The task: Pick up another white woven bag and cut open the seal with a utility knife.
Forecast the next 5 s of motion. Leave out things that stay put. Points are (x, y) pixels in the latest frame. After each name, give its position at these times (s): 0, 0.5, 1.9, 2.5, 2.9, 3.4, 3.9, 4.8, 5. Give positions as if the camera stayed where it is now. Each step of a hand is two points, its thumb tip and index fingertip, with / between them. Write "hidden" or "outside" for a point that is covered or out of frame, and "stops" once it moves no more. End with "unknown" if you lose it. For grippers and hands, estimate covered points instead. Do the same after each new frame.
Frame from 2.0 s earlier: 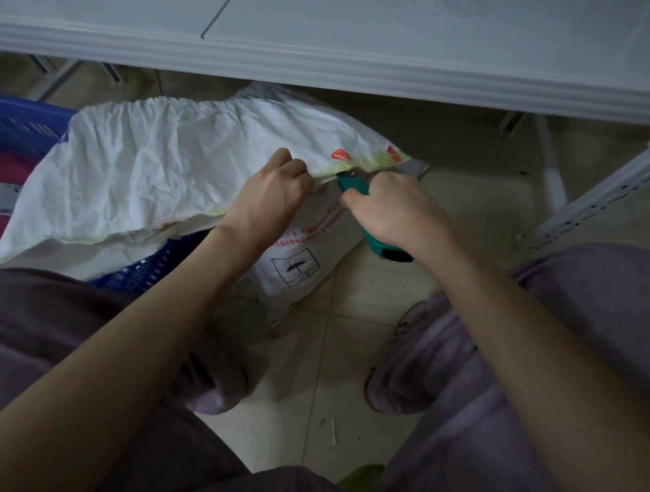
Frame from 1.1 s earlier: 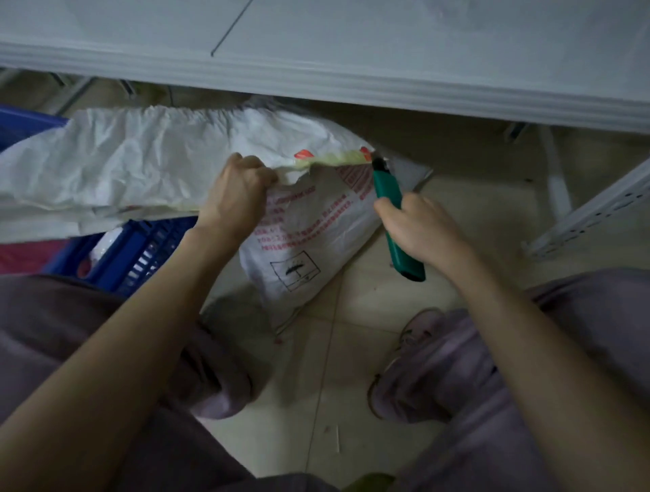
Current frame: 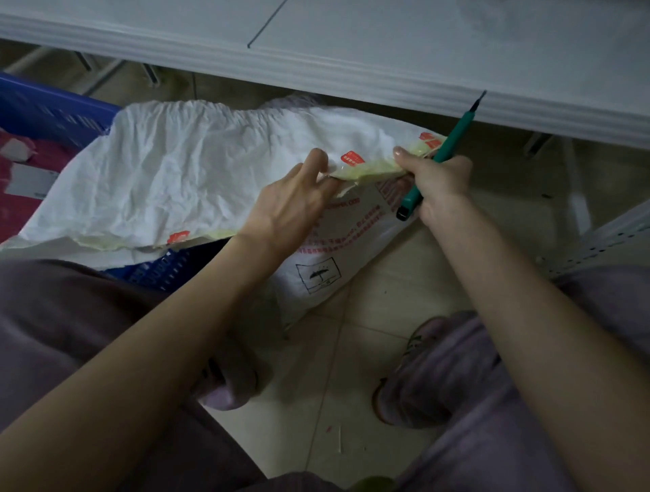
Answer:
white woven bag with red print: (259, 178) (269, 168) (283, 186) (274, 188) (288, 195) (261, 183) (241, 164) (237, 166) (232, 168)
green utility knife: (442, 155) (442, 187) (409, 242) (396, 258) (421, 211) (421, 162) (381, 98) (440, 63) (398, 79)
left hand: (308, 200)/(332, 172) (317, 188)/(342, 156) (341, 205)/(342, 203) (302, 215)/(309, 204) (293, 184)/(304, 181) (241, 161)/(238, 151) (194, 93)/(157, 37) (243, 99)/(238, 103) (225, 108)/(223, 116)
right hand: (393, 150)/(419, 155) (410, 175)/(420, 185) (386, 224)/(401, 246) (410, 226)/(422, 239) (396, 197)/(413, 206) (383, 157)/(392, 156) (326, 100)/(329, 98) (388, 67)/(409, 59) (352, 87)/(380, 94)

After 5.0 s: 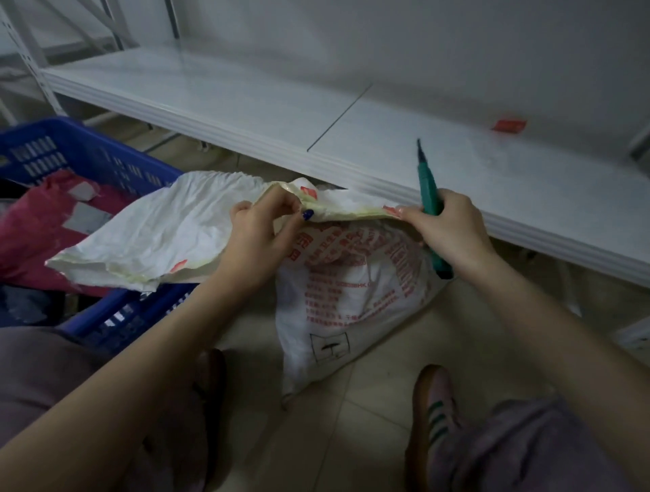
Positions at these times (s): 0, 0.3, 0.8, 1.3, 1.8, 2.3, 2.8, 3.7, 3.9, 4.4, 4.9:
white woven bag with red print: (295, 252) (296, 254) (303, 256) (302, 239) (300, 248) (303, 259) (303, 260) (304, 259) (303, 260) (299, 260) (299, 264)
green utility knife: (433, 208) (398, 201) (403, 233) (412, 213) (423, 192) (386, 234) (364, 244) (356, 246) (355, 247) (350, 248) (343, 252)
left hand: (303, 210)/(300, 214) (309, 218)/(316, 227) (335, 229)/(326, 210) (330, 243)/(308, 230) (316, 254)/(321, 209) (313, 265)/(321, 225) (317, 267)/(324, 226) (310, 268)/(317, 226) stops
right hand: (397, 206)/(418, 215) (376, 202)/(397, 204) (365, 216)/(374, 236) (373, 211)/(397, 218) (397, 201)/(414, 193) (372, 248)/(377, 244) (348, 249)/(361, 241) (344, 248)/(360, 240) (342, 247)/(358, 237) (335, 247)/(350, 235) (333, 251)/(344, 239)

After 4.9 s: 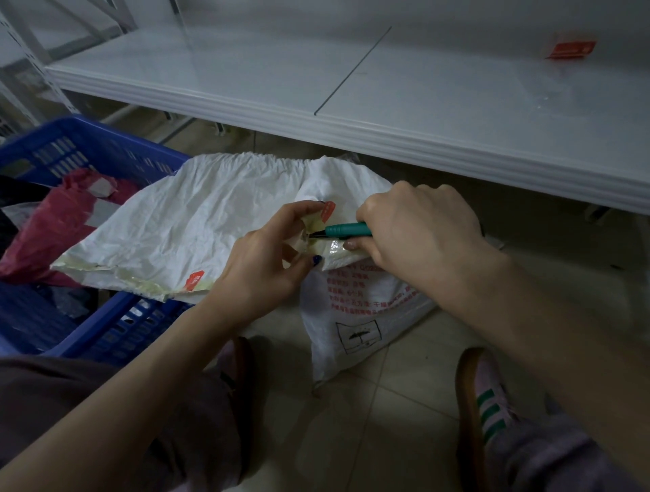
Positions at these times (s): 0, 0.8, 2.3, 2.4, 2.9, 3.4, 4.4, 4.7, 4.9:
white woven bag with red print: (305, 249) (302, 241) (328, 254) (329, 253) (324, 254) (324, 258) (323, 264) (329, 260) (330, 262)
green utility knife: (357, 230) (382, 217) (394, 246) (401, 244) (433, 228) (399, 236) (442, 239) (436, 239) (433, 241)
left hand: (315, 257)/(322, 205) (305, 244)/(305, 179) (321, 241)/(338, 208) (318, 241)/(338, 209) (324, 235)/(333, 201) (329, 247)/(344, 205) (340, 235)/(331, 211) (345, 244)/(335, 203) (343, 247)/(335, 201)
right hand: (344, 230)/(359, 214) (364, 222)/(384, 201) (398, 248)/(405, 250) (406, 246)/(413, 248) (411, 242)/(416, 242) (376, 235)/(374, 224) (422, 252)/(415, 237) stops

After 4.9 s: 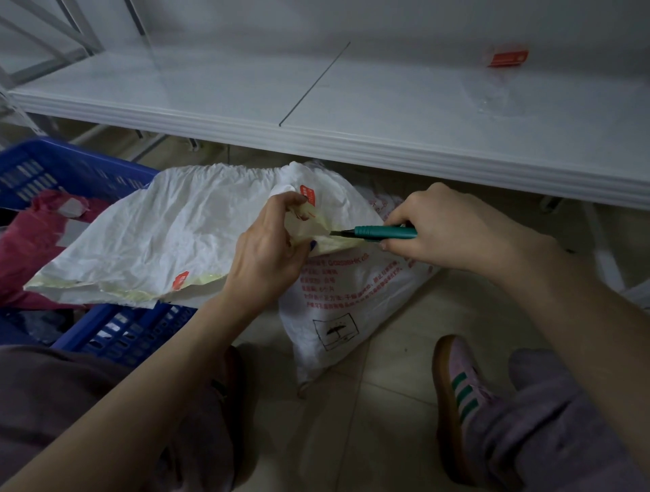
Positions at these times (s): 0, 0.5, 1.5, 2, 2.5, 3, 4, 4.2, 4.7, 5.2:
white woven bag with red print: (298, 259) (298, 260) (289, 255) (290, 250) (285, 256) (292, 257) (297, 255) (302, 253) (308, 253) (309, 251)
green utility knife: (388, 232) (369, 239) (404, 226) (402, 222) (398, 202) (403, 202) (380, 258) (376, 262) (379, 303) (407, 305)
left hand: (309, 244)/(298, 202) (310, 248)/(306, 200) (291, 237)/(277, 184) (287, 228)/(278, 176) (306, 214)/(303, 175) (315, 250)/(311, 197) (316, 252)/(304, 199) (318, 250)/(303, 194) (319, 264)/(309, 206) (322, 257)/(314, 202)
right hand: (376, 239)/(374, 232) (360, 242)/(366, 232) (387, 233)/(384, 223) (360, 221)/(373, 221) (358, 209)/(371, 205) (388, 205)/(374, 195) (353, 266)/(362, 236) (355, 264)/(380, 271) (343, 275)/(363, 300) (367, 283)/(385, 284)

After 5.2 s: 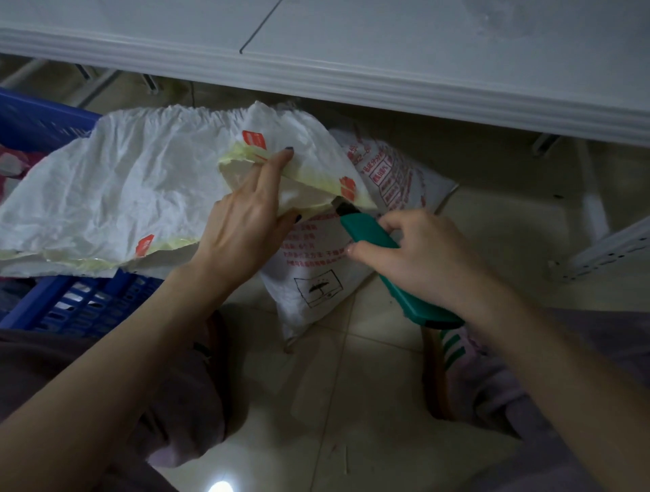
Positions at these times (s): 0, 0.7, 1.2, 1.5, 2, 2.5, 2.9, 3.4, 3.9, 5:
white woven bag with red print: (281, 206) (277, 206) (281, 207) (280, 207) (277, 209) (275, 210) (277, 211) (277, 210) (257, 215) (228, 254)
green utility knife: (391, 264) (385, 254) (411, 254) (418, 273) (380, 248) (387, 240) (412, 233) (469, 194) (375, 169) (344, 150)
left hand: (297, 212)/(283, 148) (292, 208)/(273, 141) (289, 205)/(278, 142) (286, 191)/(253, 128) (282, 202)/(256, 132) (283, 203)/(255, 132) (289, 198)/(258, 124) (288, 195)/(256, 122) (286, 186)/(249, 104) (281, 211)/(258, 137)
right hand: (347, 241)/(367, 241) (345, 231)/(365, 238) (369, 232)/(386, 239) (363, 259)/(379, 262) (335, 233)/(355, 239) (346, 224)/(365, 228) (375, 223)/(388, 213) (429, 170)/(440, 177) (363, 144)/(355, 167) (296, 148)/(301, 156)

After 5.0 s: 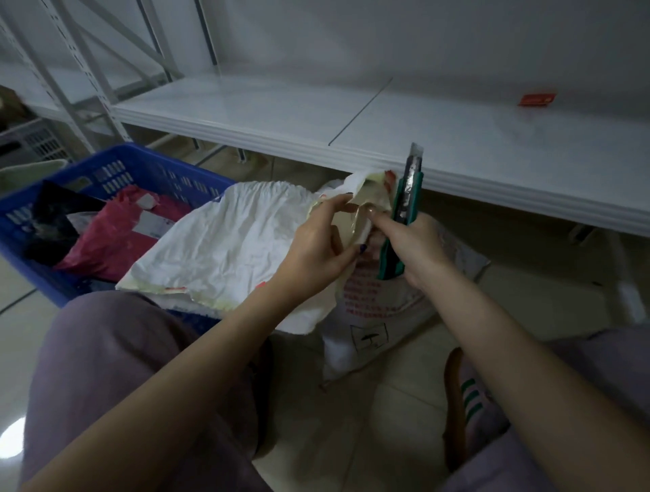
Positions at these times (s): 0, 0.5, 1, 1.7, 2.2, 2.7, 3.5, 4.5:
white woven bag with red print: (315, 269) (333, 273) (328, 269) (326, 273) (320, 271) (311, 260) (263, 202) (242, 247)
green utility knife: (402, 211) (417, 244) (413, 233) (409, 214) (404, 201) (408, 137) outside (328, 257)
left hand: (355, 245)/(348, 198) (352, 244)/(343, 203) (352, 234)/(336, 193) (348, 232)/(330, 191) (346, 227)/(329, 180) (350, 266)/(312, 186) (92, 40)/outside (176, 238)/(139, 205)
right hand: (371, 206)/(373, 212) (395, 262)/(389, 234) (370, 227)/(385, 221) (388, 203)/(379, 206) (361, 230)/(387, 184) (383, 136)/(379, 136) outside (320, 285)/(323, 269)

